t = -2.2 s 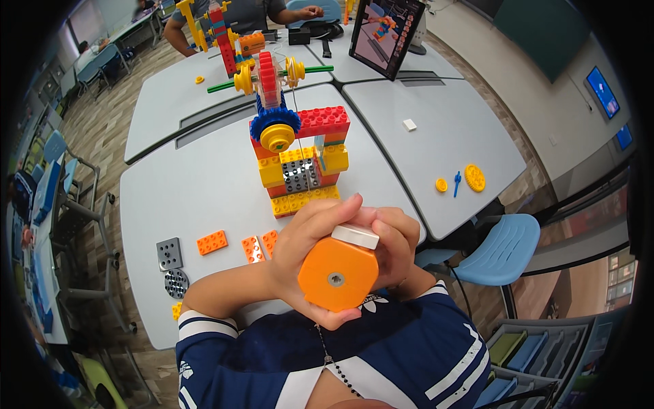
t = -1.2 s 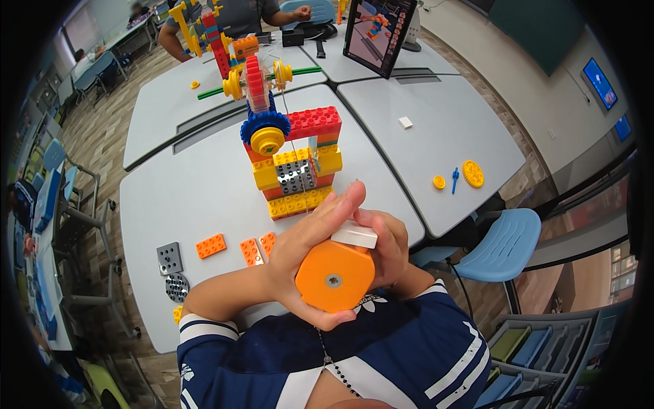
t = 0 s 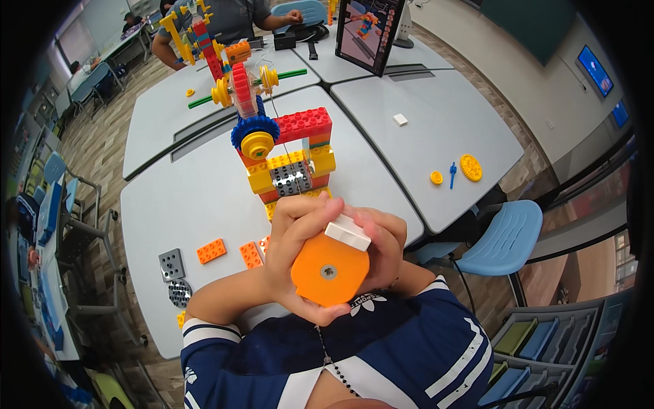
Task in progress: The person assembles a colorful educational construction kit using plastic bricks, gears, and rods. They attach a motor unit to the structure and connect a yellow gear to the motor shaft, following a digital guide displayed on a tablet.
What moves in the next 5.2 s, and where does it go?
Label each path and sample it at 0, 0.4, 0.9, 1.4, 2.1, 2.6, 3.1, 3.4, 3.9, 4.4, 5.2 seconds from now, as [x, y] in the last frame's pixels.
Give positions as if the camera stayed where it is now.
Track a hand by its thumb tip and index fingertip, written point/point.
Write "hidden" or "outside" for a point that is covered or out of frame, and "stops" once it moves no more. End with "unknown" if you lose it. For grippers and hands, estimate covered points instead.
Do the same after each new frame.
orange motor unit: [330, 267] [331, 268] [324, 273] [326, 225] [304, 213] [275, 210] [269, 229] [257, 228] [255, 239] [202, 266] [203, 244]
white square tile: [400, 120] [400, 120] [400, 120] [400, 120] [384, 134] [367, 150] [313, 197] [311, 190] [293, 198] [226, 217] [234, 216]
left hand: [349, 309]/[338, 202] [349, 310]/[339, 214] [346, 318]/[331, 221] [348, 271]/[320, 164] [288, 237]/[298, 158] [245, 229]/[266, 145] [240, 258]/[257, 152] [254, 273]/[230, 160] [248, 296]/[227, 179] [199, 338]/[158, 196] [253, 325]/[144, 213]
right hand: [310, 280]/[359, 223] [310, 289]/[360, 228] [307, 292]/[347, 226] [308, 252]/[347, 183] [389, 116]/[396, 108] [364, 163]/[375, 149] [314, 228]/[326, 200] [286, 268]/[303, 186] [274, 258]/[291, 193] [241, 272]/[214, 204] [236, 244]/[218, 178]

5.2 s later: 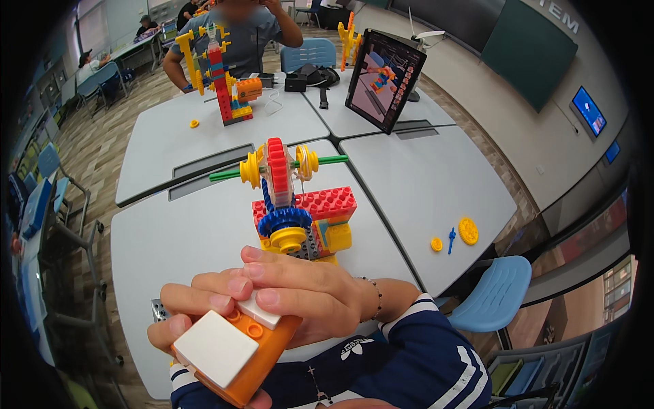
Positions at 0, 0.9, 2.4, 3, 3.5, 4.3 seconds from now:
orange motor unit: [237, 350] [250, 324] [251, 294] [244, 316] [259, 328] [263, 320]
white square tile: [260, 310] [276, 285] [303, 278] [297, 303] [310, 317] [299, 288]
left hand: outside/[174, 327] [300, 383]/[180, 290] [217, 336]/[269, 223] [235, 365]/[266, 235] [272, 387]/[269, 268] [315, 356]/[292, 264]
right hand: [259, 336]/[257, 291] [273, 308]/[285, 276] [277, 320]/[296, 260] [269, 332]/[281, 288] [275, 345]/[290, 314] [274, 330]/[297, 268]

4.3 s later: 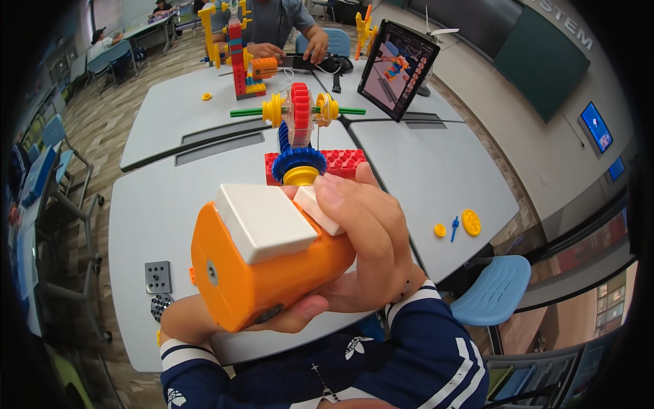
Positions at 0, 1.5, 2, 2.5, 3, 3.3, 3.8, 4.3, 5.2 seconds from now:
orange motor unit: [269, 261] [280, 305] [268, 316] [330, 242] [352, 218] [361, 260] [381, 280] [376, 293] [330, 309]
white square tile: [318, 210] [287, 236] [272, 241] [284, 214] [295, 188] [319, 207] [330, 230] [341, 250] [330, 245]
left hand: [322, 311]/[304, 208] [319, 247]/[270, 218] [303, 259]/[265, 229] [324, 307]/[220, 163] [330, 270]/[275, 162] [324, 280]/[308, 211] [339, 285]/[336, 249] [343, 293]/[332, 261] [275, 335]/[302, 256]
right hand: [280, 275]/[316, 191] [278, 293]/[290, 219] [268, 291]/[271, 218] [295, 302]/[261, 215] [356, 200]/[293, 137] [374, 304]/[301, 156] [362, 339]/[349, 231] [360, 361]/[343, 237] [277, 280]/[316, 263]

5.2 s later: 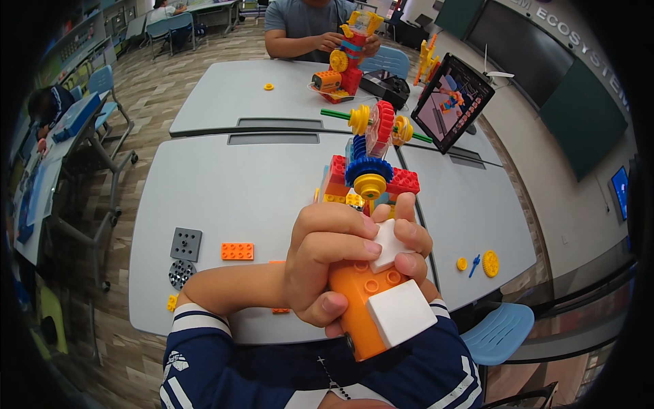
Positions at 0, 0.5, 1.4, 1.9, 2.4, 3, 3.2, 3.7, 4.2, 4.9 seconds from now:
orange motor unit: [376, 302] [378, 306] [369, 316] [363, 326] [373, 322] [377, 324] [385, 329] [413, 283] [366, 262] [192, 195]
white square tile: [389, 245] [369, 266] [373, 277] [366, 286] [367, 266] [377, 257] [380, 254] [387, 246] [389, 198] [213, 137]
left hand: [330, 313]/[366, 249] [338, 314]/[380, 254] [322, 313]/[358, 272] [322, 309]/[352, 284] [335, 325]/[354, 279] [338, 312]/[360, 282] [350, 317]/[374, 286] [391, 312]/[390, 234] [364, 354]/[373, 174] [164, 131]/[220, 103]
right hand: [325, 269]/[371, 259] [329, 274]/[366, 260] [320, 289]/[417, 297] [325, 297]/[415, 316] [321, 300]/[375, 280] [319, 328]/[375, 275] [328, 345]/[380, 283] [379, 330]/[409, 231] [329, 246]/[393, 212] [447, 142]/[462, 130]

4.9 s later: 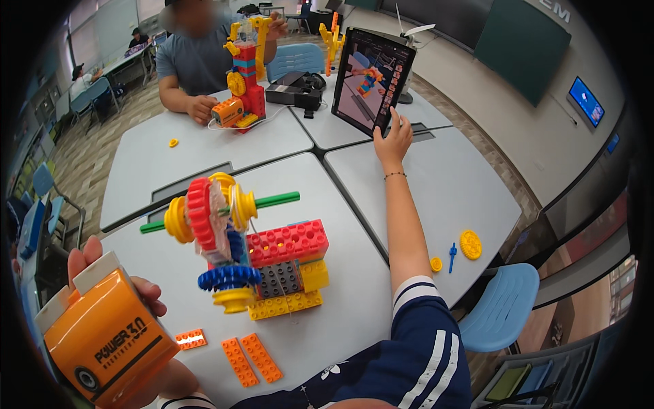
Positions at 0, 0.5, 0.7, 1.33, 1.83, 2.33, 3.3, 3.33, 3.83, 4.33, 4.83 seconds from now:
orange motor unit: [107, 335] [105, 335] [105, 333] [115, 329] [117, 327] [119, 329] [139, 346] [144, 348] [197, 377] [261, 355] [222, 391]
white square tile: [97, 272] [89, 276] [93, 276] [104, 275] [108, 274] [107, 276] [134, 294] [140, 298] [228, 344] [297, 314] [237, 345]
left hand: [62, 289]/[87, 235] [60, 312]/[72, 246] [64, 316]/[74, 247] [65, 284]/[104, 238] [66, 275]/[105, 239] [68, 273]/[113, 242] [98, 401]/[100, 231] [106, 407]/[104, 231] [121, 399]/[173, 263] outside/[228, 270] outside/[204, 280]
right hand: [379, 127]/[392, 108] [379, 114]/[391, 92] [379, 116]/[390, 93] [381, 116]/[393, 97] [379, 118]/[390, 99] [379, 120]/[389, 100] [371, 296]/[379, 209] [349, 321]/[346, 230] outside/[227, 315] [311, 392]/[238, 274] [271, 405]/[201, 299]

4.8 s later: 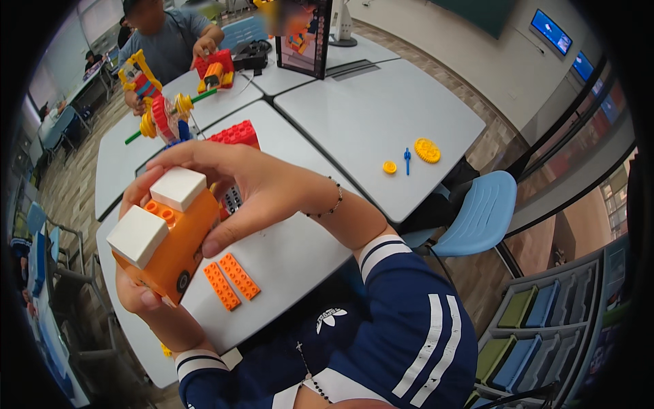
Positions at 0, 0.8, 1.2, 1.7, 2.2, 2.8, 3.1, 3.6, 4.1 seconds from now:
orange motor unit: [169, 240] [117, 213] [112, 212] [110, 209] [113, 205] [125, 201] [71, 231] [109, 380] [140, 357]
white square tile: [178, 188] [116, 156] [111, 152] [110, 150] hidden hidden hidden [88, 361] hidden
blue axle with small gear: [408, 160] [414, 151] [419, 151] [426, 149] [420, 141] [265, 194] [230, 162] [181, 271] [355, 141]
left hand: [154, 294]/[163, 163] [81, 254]/[95, 170] [77, 251]/[88, 193] [71, 243]/[88, 168] [74, 222]/[103, 153] [119, 243]/[108, 151] [53, 254]/[53, 204] [105, 399]/[88, 373] [135, 376]/[119, 346]
right hand: [209, 255]/[157, 161] [408, 151]/[416, 143] [414, 148]/[417, 146] [424, 142]/[429, 135] [426, 134]/[432, 127] [284, 257]/[351, 186] [280, 145]/[301, 83] [199, 248]/[169, 217] [383, 121]/[377, 90]

